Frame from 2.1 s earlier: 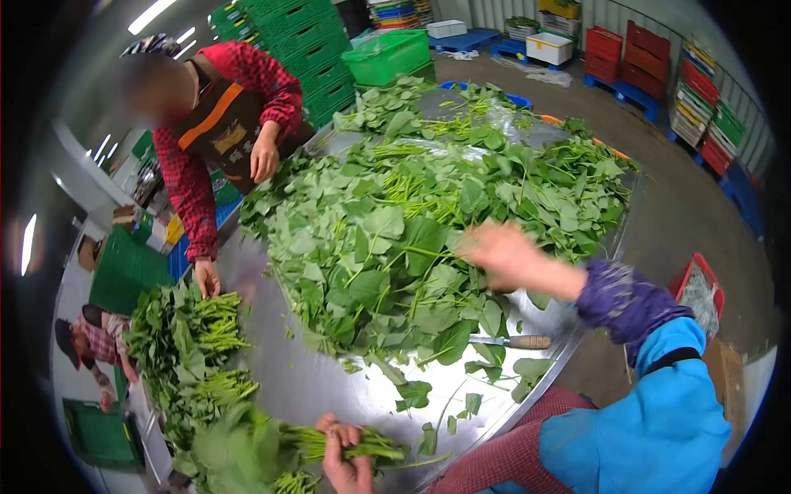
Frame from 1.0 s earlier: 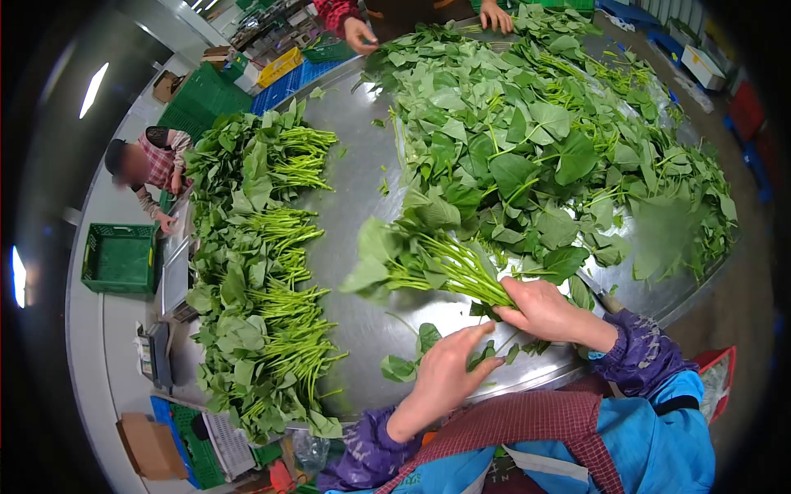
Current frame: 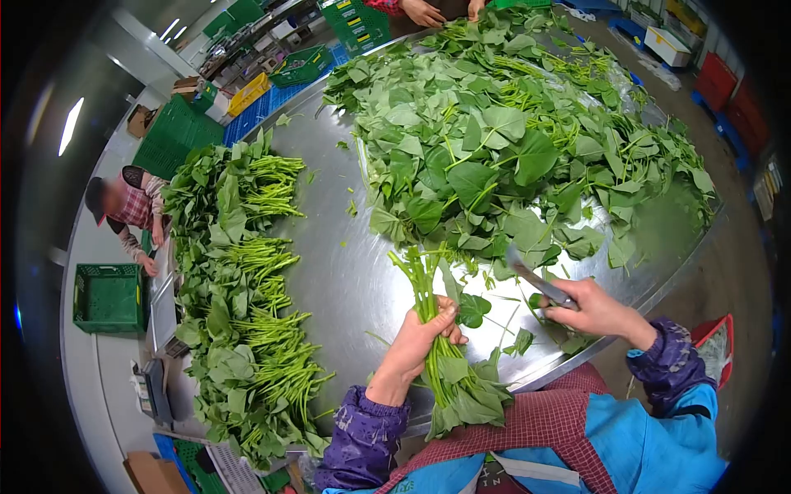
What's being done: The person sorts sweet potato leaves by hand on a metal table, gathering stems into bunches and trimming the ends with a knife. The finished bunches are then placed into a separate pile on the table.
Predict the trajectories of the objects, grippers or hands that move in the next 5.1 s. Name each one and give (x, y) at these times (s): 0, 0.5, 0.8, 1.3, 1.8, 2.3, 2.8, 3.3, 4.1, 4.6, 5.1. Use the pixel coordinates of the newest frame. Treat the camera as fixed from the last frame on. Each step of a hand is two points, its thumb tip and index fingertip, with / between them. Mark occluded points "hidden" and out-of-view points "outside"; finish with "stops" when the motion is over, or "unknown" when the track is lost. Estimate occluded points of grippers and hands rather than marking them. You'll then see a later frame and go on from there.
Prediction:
curved knife with wooden handle: (546, 288) (466, 316) (483, 303) (505, 314) (486, 329) (489, 331) (649, 218) (578, 280) stops
bunch of sweet potato leaves: (447, 352) (445, 366) (449, 368) (333, 344) (253, 342) (261, 340) (261, 340) hidden hidden hidden hidden
bunch of sweet potato leaves: hidden hidden hidden hidden hidden hidden hidden (510, 110) (490, 118) (470, 90) (462, 91)
loose leaf scraps: hidden hidden hidden (517, 340) (486, 317) (539, 312) (674, 179) (674, 156) hidden hidden hidden
left hand: (454, 305)/(456, 308) (463, 321)/(463, 322) (473, 325)/(472, 327) (401, 334)/(406, 311) (293, 364)/(284, 344) (295, 367)/(280, 331) (301, 335)/(289, 312) (372, 322)/(369, 307) (395, 332)/(394, 322) (399, 332)/(399, 324) (403, 333)/(404, 325)
right hand: (551, 315)/(546, 303) (483, 329)/(487, 321) (496, 306)/(501, 303) (498, 303)/(491, 314) (487, 334)/(482, 340) (475, 339)/(476, 338) (645, 193)/(646, 199) (555, 160)/(546, 115) (540, 161)/(522, 122) (518, 119)/(494, 84) (508, 118)/(495, 87)

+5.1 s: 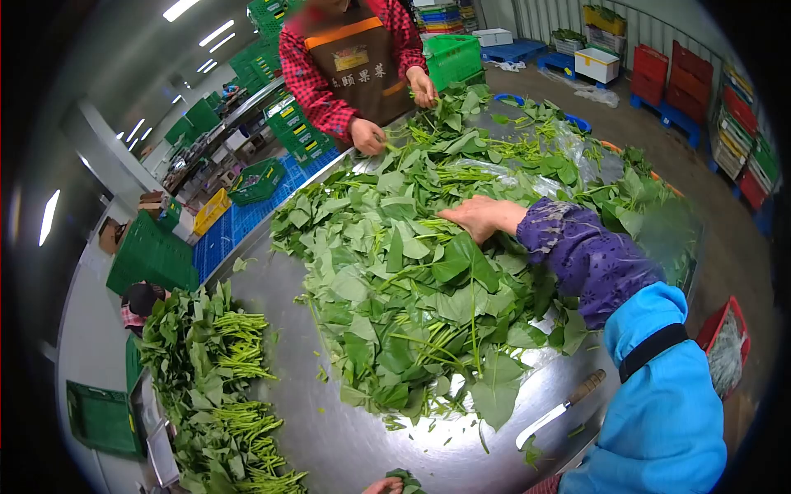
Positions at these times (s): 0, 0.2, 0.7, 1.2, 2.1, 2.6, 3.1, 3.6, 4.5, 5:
curved knife with wooden handle: (565, 405) (565, 405) (565, 405) (565, 405) (565, 405) (500, 465) (486, 467) (568, 410) (548, 432) (548, 432)
bunch of sweet potato leaves: (408, 232) (411, 227) (258, 309) outside outside outside outside outside (340, 439) (340, 439)
bunch of sweet potato leaves: hidden hidden hidden (420, 308) (420, 308) (420, 308) (420, 308) (420, 308) (400, 295) (398, 294)
left hand: (398, 491)/(397, 483) (399, 492)/(398, 485) outside outside (445, 477)/(419, 451) (480, 489)/(477, 461) (500, 479)/(499, 459) (429, 476)/(421, 461) (388, 477)/(361, 452) (398, 482)/(380, 461)
right hand: (463, 253)/(442, 217) (474, 228)/(454, 210) (378, 366)/(361, 297) (440, 471)/(429, 493) (535, 443)/(525, 417) (530, 462)/(514, 457) (519, 446)/(525, 447) (574, 417)/(575, 404) (453, 309)/(421, 262) (453, 321)/(432, 274)

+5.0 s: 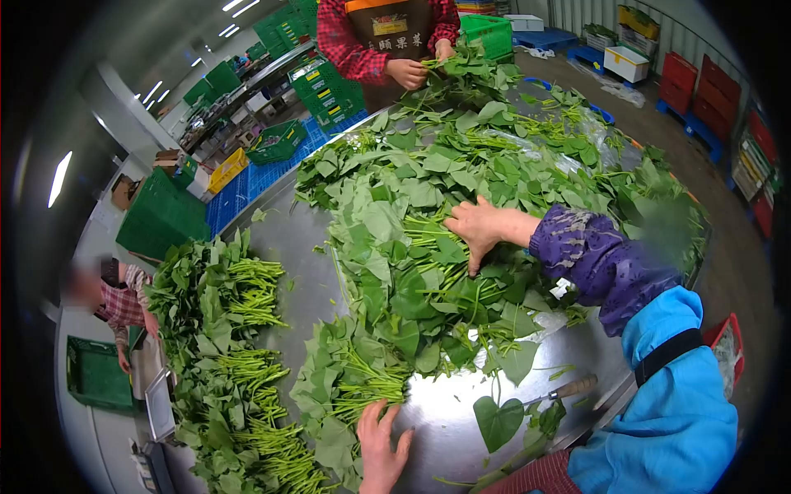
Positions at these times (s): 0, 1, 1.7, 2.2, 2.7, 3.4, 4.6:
curved knife with wooden handle: (555, 393) hidden hidden hidden (594, 377) (547, 386) (593, 348)
bunch of sweet potato leaves: (420, 247) (414, 421) (445, 404) (392, 422) (402, 441) (520, 436) (362, 406)
left hand: (407, 434)/(392, 409) (499, 450)/(489, 423) (486, 435)/(531, 409) (412, 437)/(406, 393) (411, 428)/(391, 391) (555, 421)/(551, 397) (448, 431)/(429, 403)
right hand: (474, 274)/(457, 228) (503, 467)/(474, 420) (521, 456)/(511, 441) (521, 433)/(510, 424) (607, 381)/(600, 369) (562, 386)/(564, 369) (504, 385)/(490, 371)

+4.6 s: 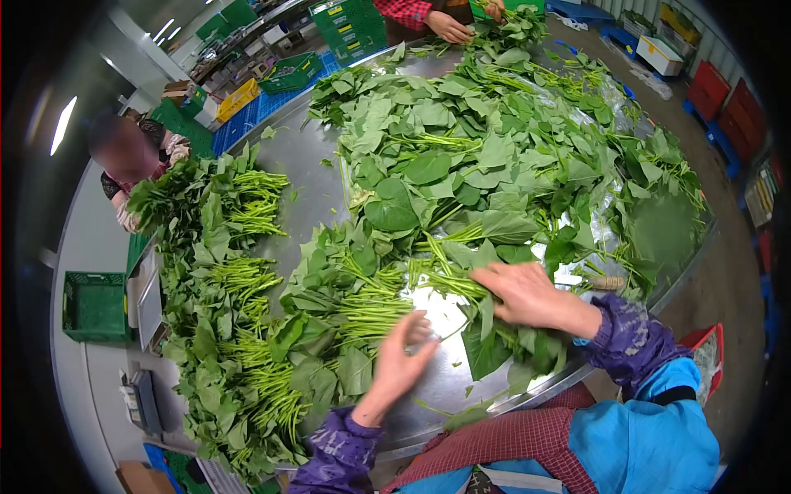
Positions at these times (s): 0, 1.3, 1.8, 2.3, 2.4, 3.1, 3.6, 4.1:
curved knife with wooden handle: (591, 283) (591, 283) (591, 283) (591, 283) (589, 282) (579, 281) (580, 261) (511, 334)
bunch of sweet potato leaves: (460, 272) (460, 320) (479, 322) (478, 339) (499, 337) (485, 342) (481, 348) (494, 357)
left hand: (435, 344)/(420, 311) (473, 313)/(470, 302) (487, 330)/(471, 291) (483, 339)/(477, 321) (503, 341)/(499, 320) (475, 319)/(473, 315) (493, 322)/(489, 317) (500, 331)/(496, 316)
right hand: (497, 300)/(485, 282) (458, 216)/(460, 214) (449, 145)/(445, 139) (471, 197)/(476, 177) (513, 289)/(495, 264) (587, 302)/(586, 279) (590, 291)/(585, 278) (517, 361)/(520, 332)

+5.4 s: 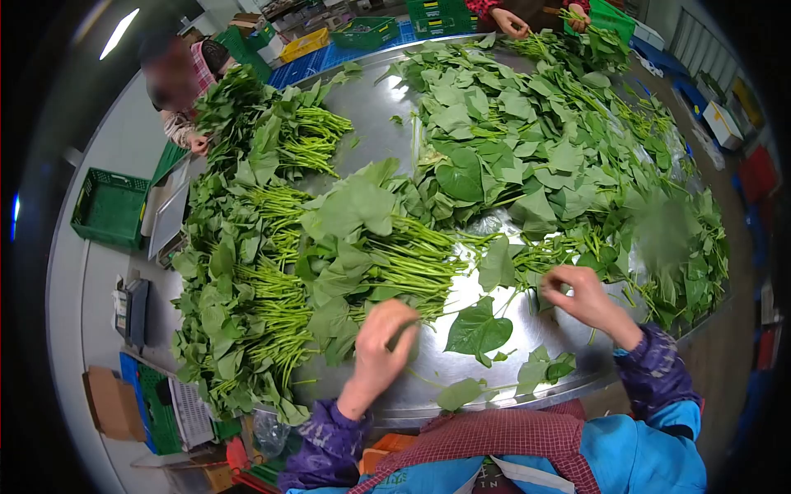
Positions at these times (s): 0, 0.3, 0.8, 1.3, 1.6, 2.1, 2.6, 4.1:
bunch of sweet potato leaves: hidden hidden (422, 231) (356, 348) (347, 354) (346, 354) (346, 355) (297, 372)
left hand: (414, 329)/(413, 314) (445, 370)/(446, 360) (427, 345)/(428, 333) (416, 342)/(415, 333) (411, 349)/(410, 344) (402, 349)/(406, 342) (421, 341)/(415, 327) (343, 369)/(351, 367)
right hand: (549, 292)/(551, 286) (444, 240)/(453, 234) (463, 298)/(465, 301) (492, 303)/(491, 304) (453, 244)/(452, 221) (445, 247)/(440, 250) (437, 352)/(445, 343) (493, 285)/(479, 283)

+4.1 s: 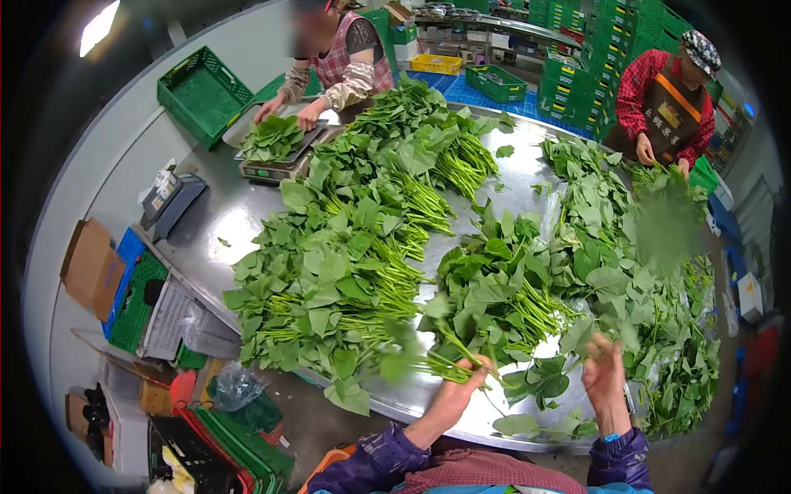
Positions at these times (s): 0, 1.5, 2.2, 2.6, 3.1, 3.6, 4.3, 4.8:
bunch of sweet potato leaves: (426, 358) (448, 360) (467, 347) (469, 358) (458, 359) (469, 340) (479, 350) (481, 345)
left hand: (484, 368)/(488, 369) (480, 358)/(488, 358) (498, 360)/(506, 360) (496, 370)/(504, 371) (490, 371)/(493, 374) (508, 367)/(504, 358) (508, 378)/(507, 368) (511, 374)/(508, 364)
right hand: (606, 341)/(593, 338) (553, 335)/(551, 342) (587, 349)/(575, 354) (520, 376)/(517, 384) (539, 354)/(548, 345) (521, 378)/(531, 376) (522, 385)/(524, 388) (536, 384)/(535, 392)

